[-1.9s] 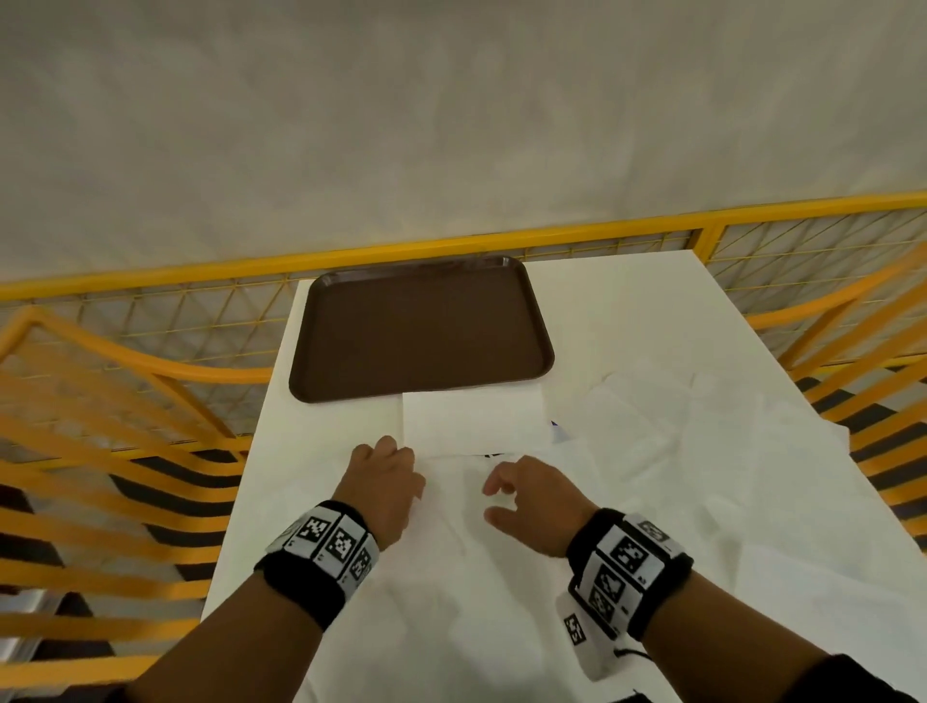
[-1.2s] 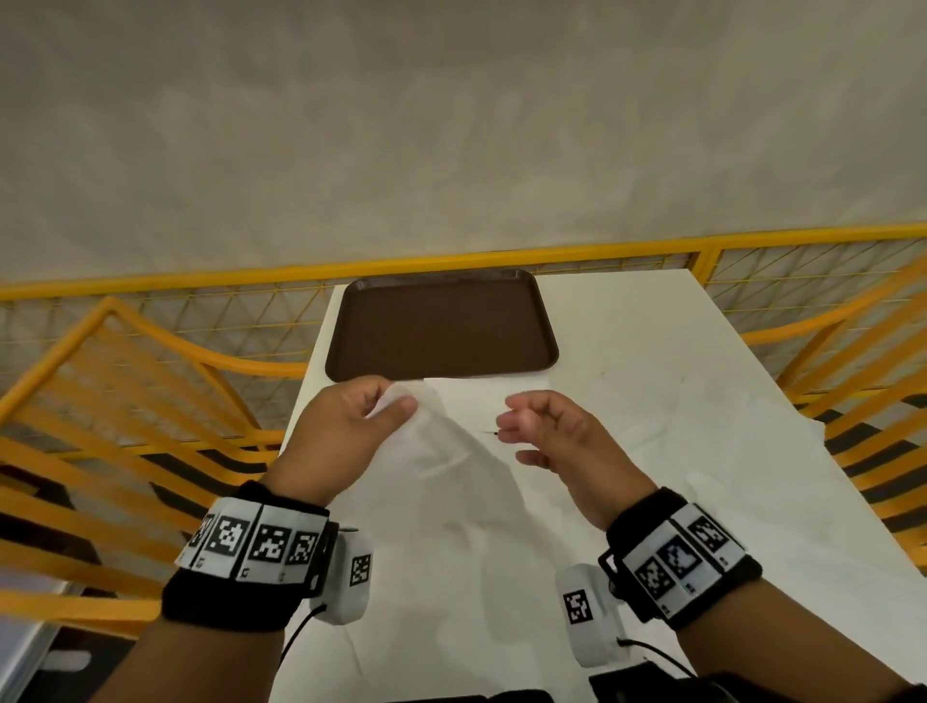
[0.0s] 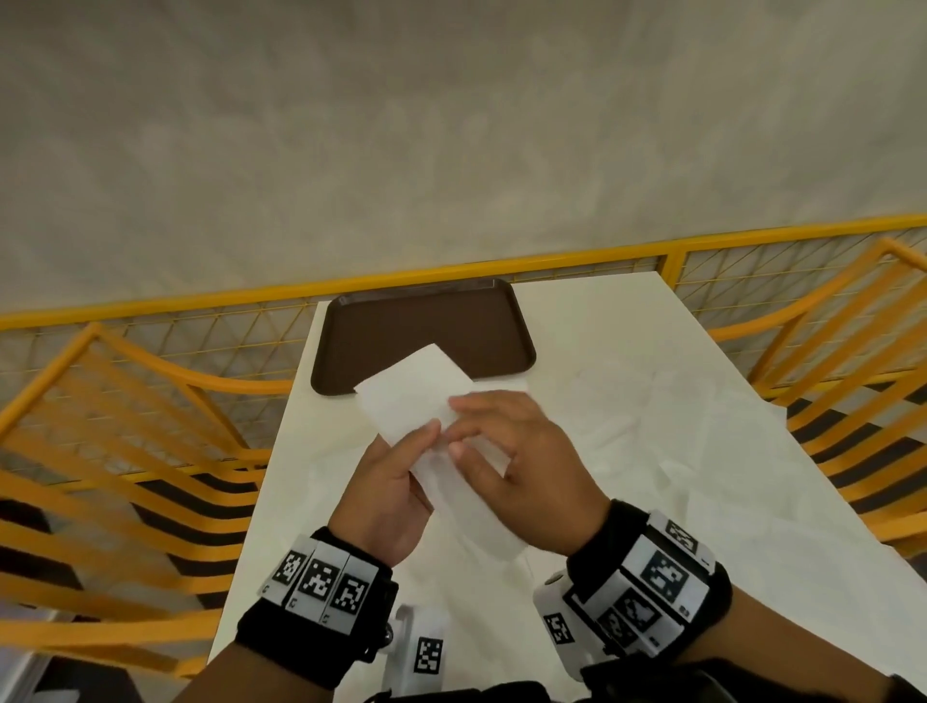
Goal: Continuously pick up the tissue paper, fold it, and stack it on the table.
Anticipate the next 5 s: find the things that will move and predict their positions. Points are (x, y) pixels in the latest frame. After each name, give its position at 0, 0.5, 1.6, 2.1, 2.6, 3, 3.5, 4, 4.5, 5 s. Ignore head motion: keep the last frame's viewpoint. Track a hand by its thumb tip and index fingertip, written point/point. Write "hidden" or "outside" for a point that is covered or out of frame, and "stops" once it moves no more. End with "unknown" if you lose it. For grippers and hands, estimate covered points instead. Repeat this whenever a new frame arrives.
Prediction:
white tissue sheet: (437, 442) (470, 468) (469, 403) stops
white tissue sheet: hidden hidden hidden (419, 586) (400, 641) (404, 545) (446, 491) (471, 496) (483, 494) (491, 461)
left hand: (438, 411)/(454, 396) (410, 433)/(400, 420) (421, 419)/(414, 413) (412, 594)/(350, 546) (404, 602)/(355, 570) (356, 506)/(347, 504) (362, 465)/(367, 442) (385, 477)/(358, 429) (397, 487)/(399, 456) (384, 460)/(363, 399)
right hand: (449, 447)/(438, 430) (517, 470)/(519, 469) (512, 405)/(514, 390) (449, 556)/(461, 525) (408, 620)/(416, 606) (432, 518)/(448, 519) (531, 422)/(505, 431) (534, 497)/(524, 455) (559, 496)/(573, 419) (577, 450)/(600, 372)

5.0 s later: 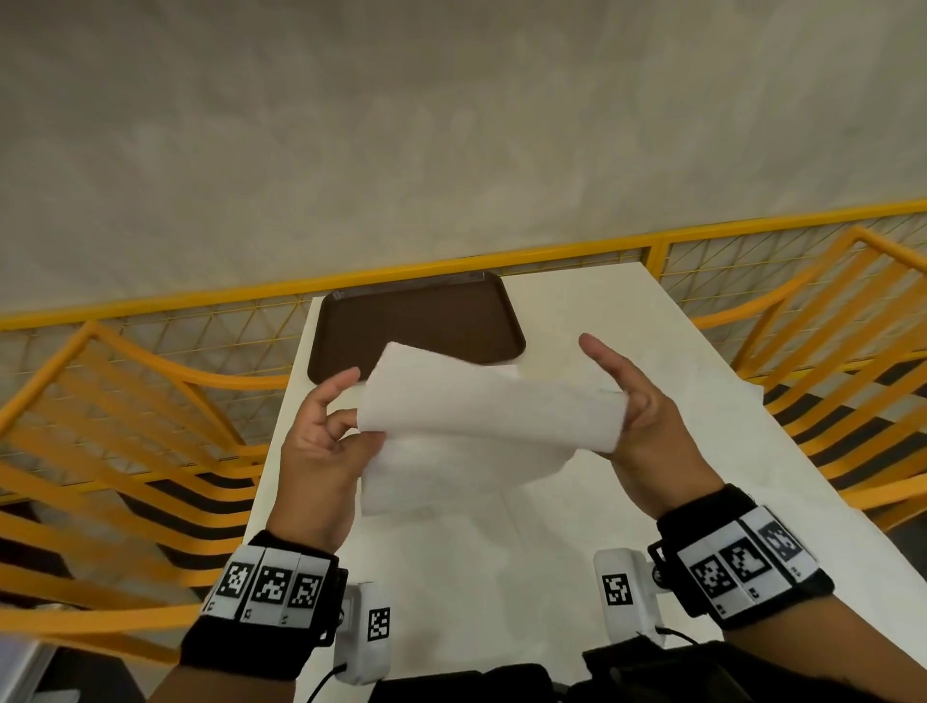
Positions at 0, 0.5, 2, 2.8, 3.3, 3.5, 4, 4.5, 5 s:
white tissue sheet: (481, 428) (478, 462) (453, 362) (455, 373) (463, 378) stops
white tissue sheet: hidden hidden hidden hidden (461, 511) (463, 530) (459, 489) (471, 420) (459, 427)
left hand: (382, 431)/(361, 374) (375, 412)/(359, 361) (421, 382)/(415, 386) (418, 391)/(395, 402) (445, 510)/(434, 500) (452, 541)/(435, 502) (434, 530)/(379, 450) (406, 459)/(415, 426) (376, 413)/(391, 402)
right hand: (560, 413)/(580, 344) (568, 414)/(565, 369) (498, 361)/(500, 361) (501, 377)/(509, 354) (493, 497)/(505, 487) (480, 502)/(494, 489) (492, 431)/(505, 431) (551, 348)/(556, 352) (545, 406)/(551, 419)

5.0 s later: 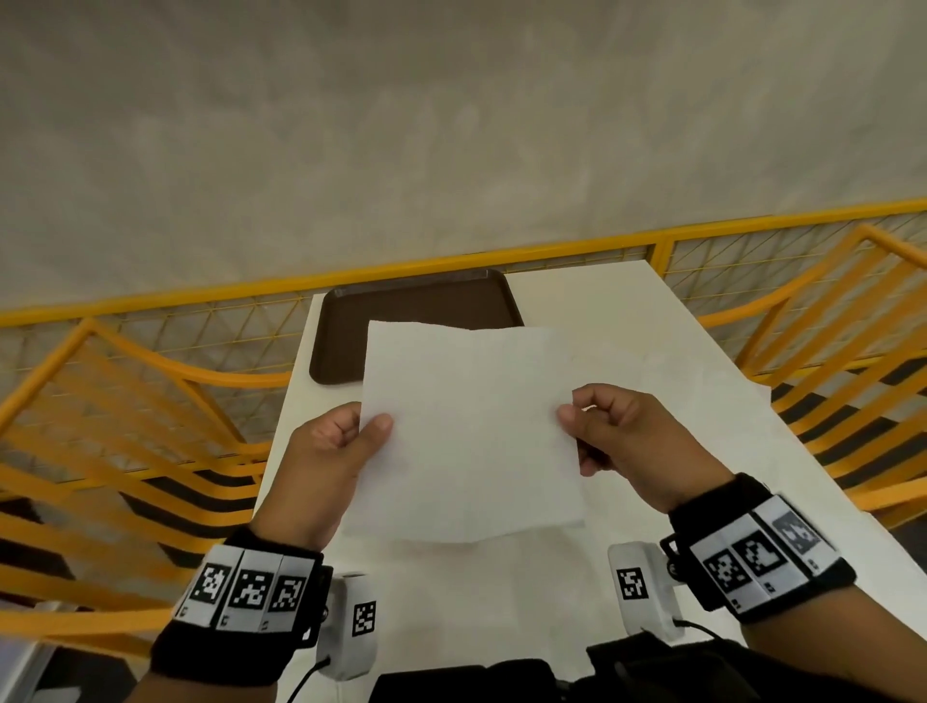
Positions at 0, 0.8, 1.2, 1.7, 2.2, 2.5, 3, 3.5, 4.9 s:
white tissue sheet: (469, 432) (483, 455) (489, 457) (485, 449) (477, 459) (442, 449) (446, 423) (452, 416) (491, 450)
left hand: (383, 416)/(399, 405) (374, 416)/(392, 400) (365, 415)/(387, 423) (396, 418)/(404, 401) (407, 421)/(418, 400) (423, 410)/(434, 390) (412, 388)/(419, 365) (418, 369)/(432, 363) (423, 448)/(433, 419)
right hand: (556, 410)/(563, 423) (587, 393)/(573, 390) (602, 402)/(586, 408) (564, 420)/(564, 384) (536, 490)/(521, 395) (478, 550)/(470, 420) (476, 491)/(479, 417) (503, 431)/(496, 418) (535, 445)/(537, 417)

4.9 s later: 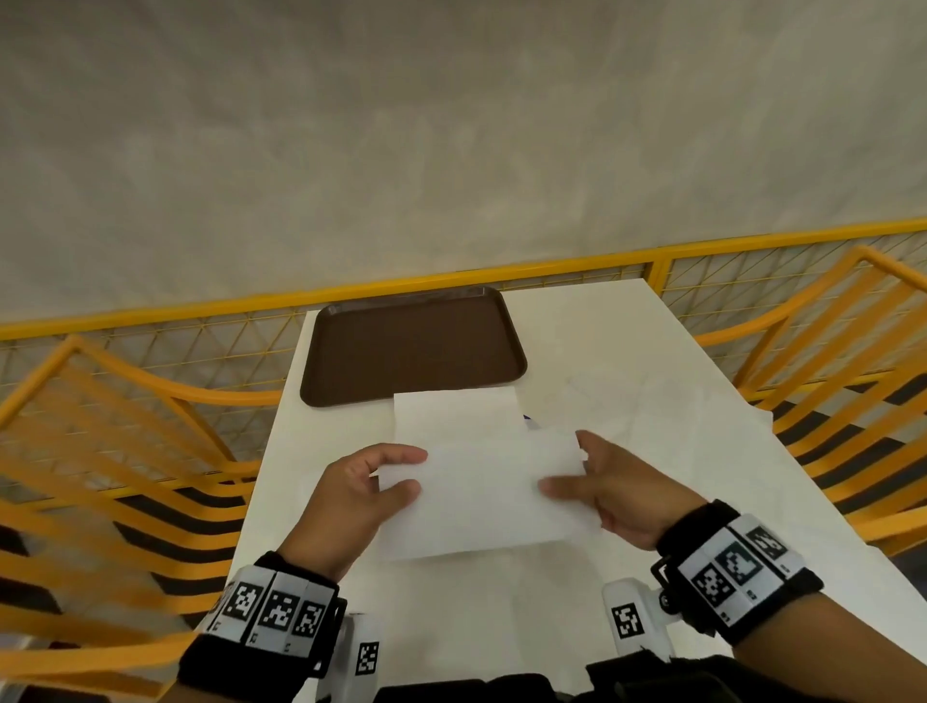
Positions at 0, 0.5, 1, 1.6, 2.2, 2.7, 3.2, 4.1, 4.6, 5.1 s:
white tissue sheet: (485, 493) (463, 421) (455, 406) (458, 412) (458, 412) (458, 412) (458, 412) hidden hidden hidden
white tissue sheet: hidden hidden hidden (455, 559) (460, 524) (469, 519) (490, 545) (454, 405) (454, 394) (459, 401)
left hand: (414, 486)/(426, 455) (409, 441)/(416, 425) (402, 435)/(409, 415) (437, 575)/(406, 536) (409, 501)/(396, 517) (401, 516)/(389, 478) (361, 494)/(395, 492) (397, 432)/(399, 401) (412, 429)/(398, 401) (409, 568)/(394, 538)
right hand: (532, 486)/(534, 452) (522, 429)/(526, 426) (501, 414)/(520, 418) (487, 585)/(495, 533) (509, 525)/(510, 517) (546, 479)/(551, 479) (582, 458)/(568, 465) (507, 420)/(513, 417) (511, 407)/(527, 393) (471, 553)/(482, 501)

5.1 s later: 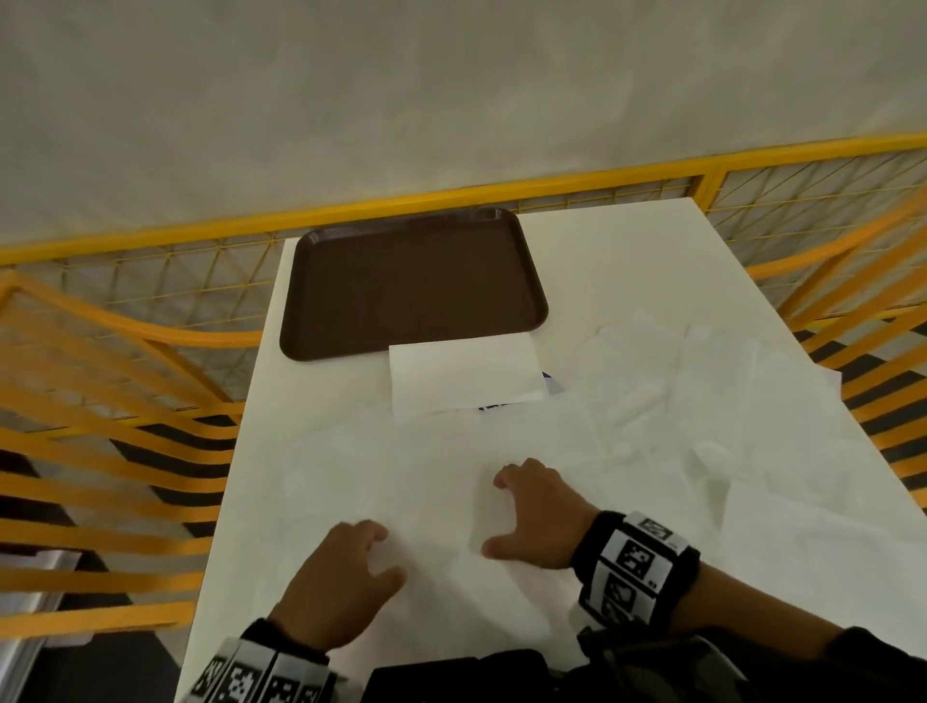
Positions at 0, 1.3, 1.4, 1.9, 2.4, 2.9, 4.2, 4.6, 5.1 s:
white tissue sheet: (442, 544) (315, 493) (335, 517) (366, 585) (452, 518) (456, 443) (467, 375) stops
white tissue sheet: hidden hidden hidden hidden hidden hidden hidden (447, 595) (436, 621)
left hand: (410, 565)/(392, 524) (160, 493)/(178, 513) (177, 497)/(182, 527) (213, 495)/(215, 464) (342, 510)/(335, 472) (367, 410)/(368, 408) (418, 424)/(397, 414) (432, 590)/(419, 573) (433, 556)/(417, 537)
right hand: (481, 547)/(494, 479) (451, 501)/(442, 427) (444, 479)/(448, 416) (479, 547)/(479, 493) (557, 457)/(557, 457) (528, 431)/(547, 387) (507, 411)/(510, 393) (486, 607)/(481, 568) (469, 636)/(462, 540)

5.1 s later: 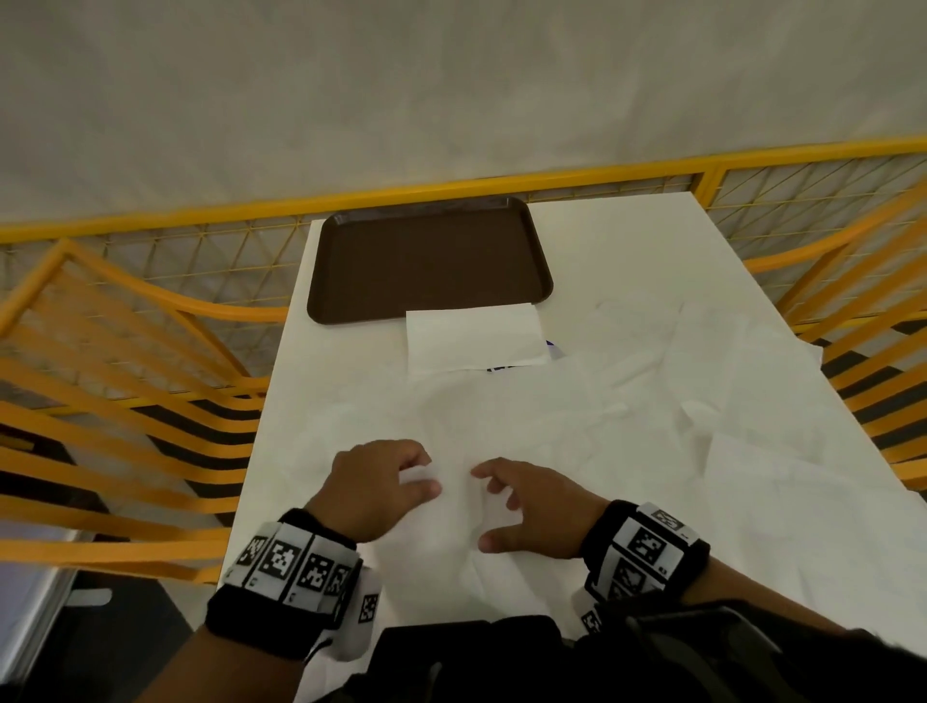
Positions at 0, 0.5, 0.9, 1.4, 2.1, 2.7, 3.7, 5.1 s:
white tissue sheet: (446, 529) (385, 459) (420, 449) (471, 441) (491, 396) (475, 333) (472, 334) (481, 333)
left hand: (445, 474)/(431, 462) (362, 412)/(367, 404) (324, 391)/(319, 378) (377, 390)/(377, 365) (406, 367)/(397, 367) (418, 345)/(406, 329) (431, 366)/(417, 346) (556, 499)/(538, 424)
right hand: (475, 541)/(470, 469) (459, 507)/(466, 442) (541, 433)/(510, 375) (545, 400)/(546, 387) (552, 356)/(560, 351) (521, 335)/(545, 313) (515, 343)/(512, 329) (533, 375)/(530, 375)

